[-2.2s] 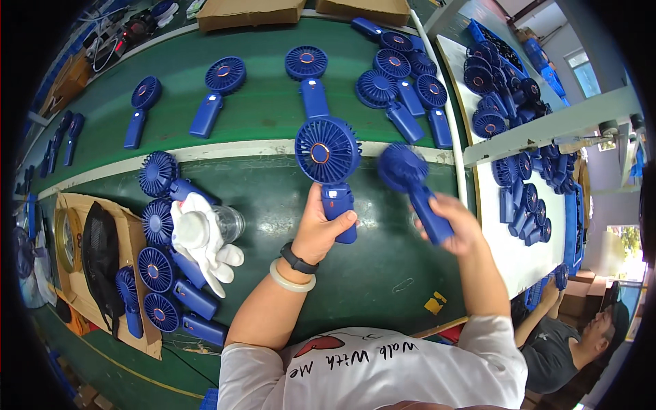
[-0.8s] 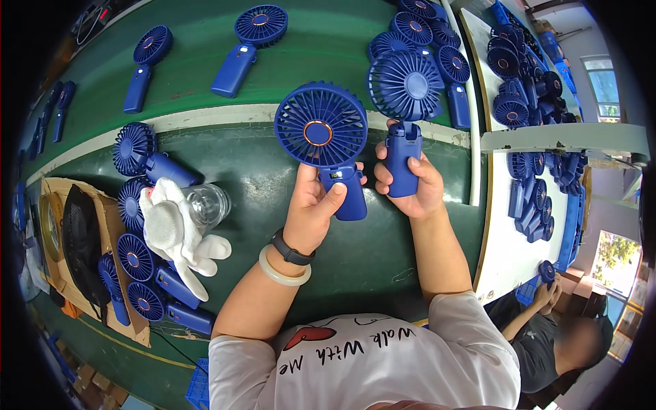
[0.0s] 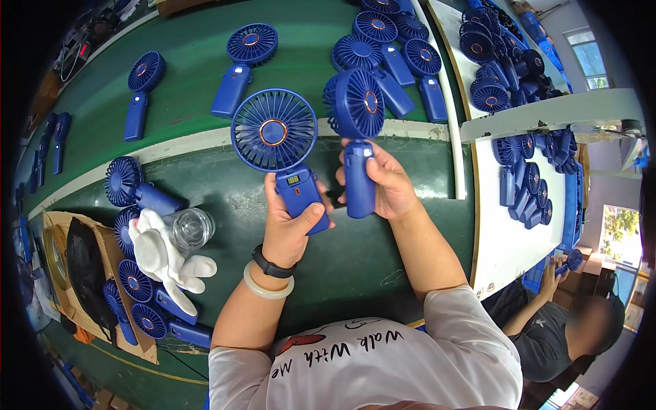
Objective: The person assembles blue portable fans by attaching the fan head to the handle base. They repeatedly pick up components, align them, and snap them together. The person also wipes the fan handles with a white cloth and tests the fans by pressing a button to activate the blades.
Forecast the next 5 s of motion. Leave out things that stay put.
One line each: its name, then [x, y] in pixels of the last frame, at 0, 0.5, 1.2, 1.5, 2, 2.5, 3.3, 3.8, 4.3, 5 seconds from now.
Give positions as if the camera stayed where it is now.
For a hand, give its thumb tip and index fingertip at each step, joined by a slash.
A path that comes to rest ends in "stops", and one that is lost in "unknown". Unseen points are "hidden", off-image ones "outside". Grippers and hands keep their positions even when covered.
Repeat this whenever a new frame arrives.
blue handheld fan: [284, 156] [278, 163] [266, 168] [272, 165] [264, 166] [266, 167] [268, 167] [269, 169] [265, 171] [295, 221]
blue handheld fan: [357, 133] [358, 131] [321, 148] [326, 146] [295, 143] [298, 144] [299, 145] [299, 146] [295, 146] [327, 177]
blue handheld fan: [369, 70] [369, 70] [369, 70] [370, 68] [364, 118] [371, 118] [401, 110] [400, 112] [365, 119] [385, 133]
left hand: [320, 202]/[299, 169] [321, 212]/[309, 187] [300, 214]/[300, 157] [301, 215]/[302, 154] [290, 210]/[287, 155] [293, 209]/[289, 156] [295, 208]/[289, 155] [294, 208]/[288, 155] [293, 210]/[286, 157] [346, 254]/[320, 166]
right hand: [370, 159]/[347, 142] [352, 164]/[348, 138] [333, 201]/[330, 155] [378, 97]/[394, 75] [368, 156]/[363, 126] [367, 156]/[364, 125] [427, 134]/[372, 111] [422, 132]/[372, 115] [358, 152]/[356, 126] [369, 169]/[365, 139]

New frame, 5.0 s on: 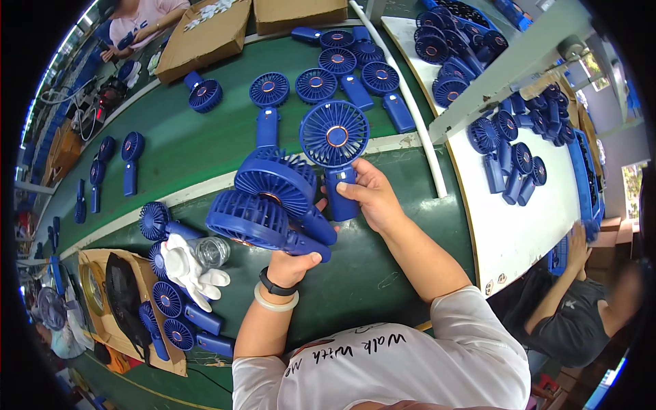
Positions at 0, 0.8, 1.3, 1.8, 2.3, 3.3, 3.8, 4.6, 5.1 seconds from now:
blue handheld fan: [266, 228] [506, 223] [528, 131] [513, 136] hidden hidden hidden hidden hidden
blue handheld fan: [287, 195] [486, 208] [517, 130] [499, 143] hidden hidden hidden hidden hidden
blue handheld fan: [337, 154] [470, 203] [503, 137] [483, 154] hidden hidden hidden hidden hidden
blue handheld fan: [269, 106] [272, 96] [295, 158] [275, 180] [276, 175] [273, 177] [276, 176] [267, 177] hidden
blue handheld fan: [318, 94] [318, 94] [318, 94] [318, 94] [328, 100] [327, 139] [330, 136] [312, 147] [309, 150]
left hand: [323, 257]/[299, 191] [281, 125]/[266, 120] [271, 194]/[318, 185] [309, 201]/[292, 179] [301, 194]/[293, 172] [295, 197]/[287, 176] [301, 198]/[290, 178] [286, 196]/[282, 173] [300, 199]/[283, 171]
right hand: [338, 186]/[333, 163] [499, 237]/[477, 211] [540, 127]/[533, 130] [404, 173]/[403, 163] [339, 129]/[351, 104] [367, 147]/[323, 157] [366, 145]/[326, 158] [335, 178]/[333, 152] [214, 81]/[229, 33]

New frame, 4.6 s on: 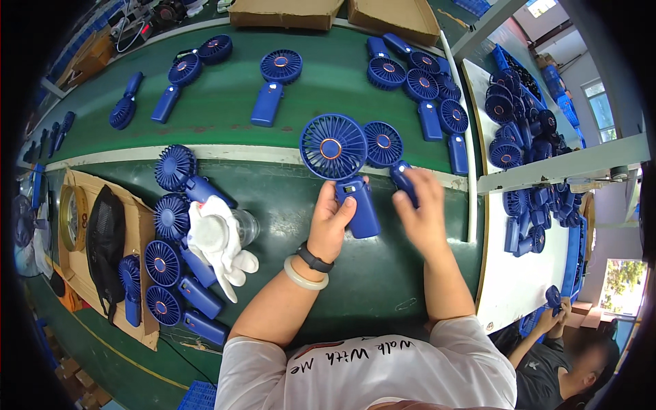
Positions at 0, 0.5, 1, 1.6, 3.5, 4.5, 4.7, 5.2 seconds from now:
blue handheld fan: [340, 170] hidden hidden hidden [348, 0] hidden hidden hidden
blue handheld fan: [392, 159] [387, 160] [389, 157] [406, 142] [321, 156] [318, 172] [316, 171] [325, 168]
blue handheld fan: [276, 82] [276, 82] [276, 82] [276, 82] [362, 89] [405, 144] [406, 143] [368, 147]
left hand: [354, 196]/[350, 171] [362, 204]/[350, 169] [353, 203]/[346, 180] [349, 204]/[345, 180] [352, 199]/[336, 176] [358, 219]/[348, 185] [358, 218]/[347, 179] [360, 215]/[348, 173]
right hand: [398, 196]/[408, 171] [359, 50]/[383, 13] [397, 189]/[412, 160] [426, 164]/[387, 154] [364, 109]/[347, 106] [381, 180]/[380, 156] [379, 177]/[380, 157] [401, 131]/[411, 121]

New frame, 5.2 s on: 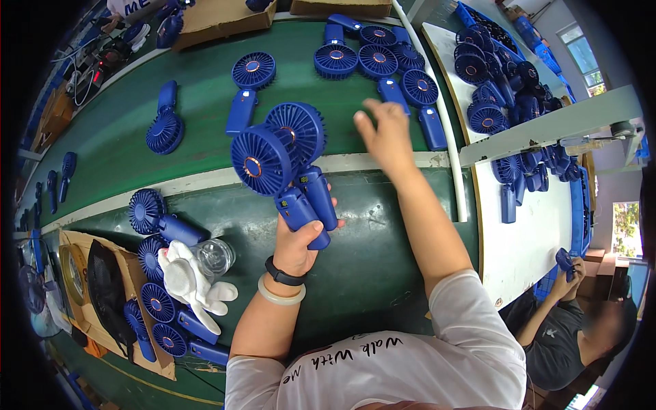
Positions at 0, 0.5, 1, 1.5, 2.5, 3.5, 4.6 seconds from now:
blue handheld fan: [275, 184] [266, 188] [266, 187] [270, 189] [265, 196] [264, 212] [302, 143]
blue handheld fan: [302, 159] [294, 160] [288, 161] [294, 163] [290, 166] [296, 186] [322, 170]
blue handheld fan: [384, 75] [368, 118] [348, 143] [351, 143] [345, 144] [326, 160] [346, 207]
left hand: [323, 224]/[307, 178] [310, 224]/[291, 175] [308, 224]/[291, 176] [312, 229]/[294, 180] [316, 237]/[303, 185] [305, 258]/[324, 196] [354, 240]/[340, 194]
right hand: [360, 117]/[369, 104] [408, 137]/[364, 130] [361, 169]/[344, 156] [353, 174]/[346, 154] [352, 173]/[346, 151] [346, 200]/[329, 173] [336, 249]/[313, 187]

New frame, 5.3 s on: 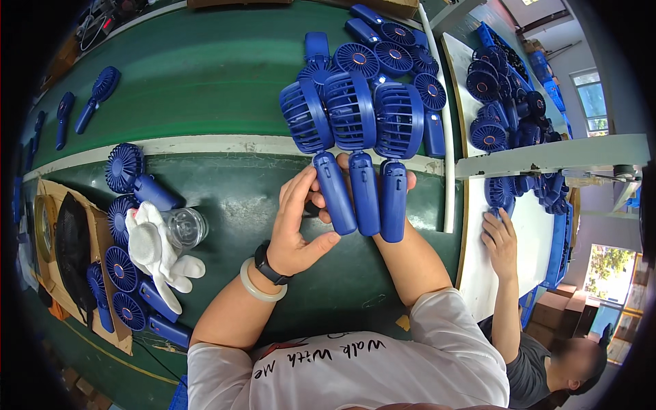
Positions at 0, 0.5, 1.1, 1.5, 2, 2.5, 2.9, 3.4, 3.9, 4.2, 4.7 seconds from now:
blue handheld fan: [316, 149] [318, 148] [489, 233] [501, 230] [491, 211] stops
blue handheld fan: [356, 143] [346, 140] [500, 243] [509, 229] [507, 214] stops
blue handheld fan: [397, 152] [395, 150] [502, 260] [514, 227] [517, 226] [517, 226] [517, 226] [517, 226] hidden hidden hidden
blue handheld fan: [319, 64] [319, 64] [319, 64] [319, 64] [328, 87] [390, 175] [340, 194] [317, 158] [289, 168] [295, 165] [293, 164]
blue handheld fan: [364, 69] [364, 69] [364, 69] [364, 69] [364, 69] [364, 69] [364, 69] [347, 87] [366, 136] stops
left hand: [337, 234]/[311, 171] [339, 224]/[354, 213] [323, 210]/[330, 197] [323, 209]/[329, 195] [322, 211]/[325, 188] [305, 186]/[351, 192] [297, 236]/[339, 208] [276, 185]/[320, 179] [312, 197]/[305, 171] stops
right hand: [420, 176]/[347, 165] [406, 163]/[333, 158] [492, 280]/[494, 250] [504, 243]/[522, 239] [318, 128]/[348, 88] [447, 215]/[439, 160] [397, 181]/[371, 121] [357, 122]/[367, 88] [358, 205]/[352, 147] [384, 181]/[349, 144] [389, 161]/[350, 141]

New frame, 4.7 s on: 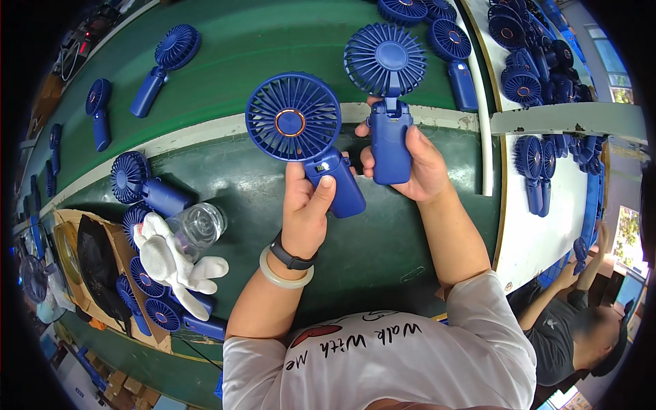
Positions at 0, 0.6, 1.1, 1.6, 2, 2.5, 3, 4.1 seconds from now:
blue handheld fan: [304, 140] [305, 137] [299, 139] [273, 152] [297, 152] [317, 143] [296, 164] [278, 151]
blue handheld fan: [387, 94] [394, 93] [376, 106] [375, 108] [380, 107] [385, 107] [335, 130] [312, 119]
blue handheld fan: [455, 58] [455, 58] [455, 58] [455, 58] [455, 58] [455, 58] [455, 58] [431, 56]
left hand: [331, 175]/[323, 144] [330, 173]/[318, 140] [330, 173]/[302, 139] [345, 190]/[328, 164] [361, 213]/[339, 133] [353, 204]/[343, 148] [336, 229]/[341, 148] [330, 208]/[305, 131]
right hand: [419, 122]/[371, 101] [425, 116]/[377, 112] [375, 140]/[369, 111] [372, 145]/[366, 118] [369, 145]/[364, 112] [372, 145]/[381, 117] [355, 211]/[360, 153] [454, 90]/[417, 68]

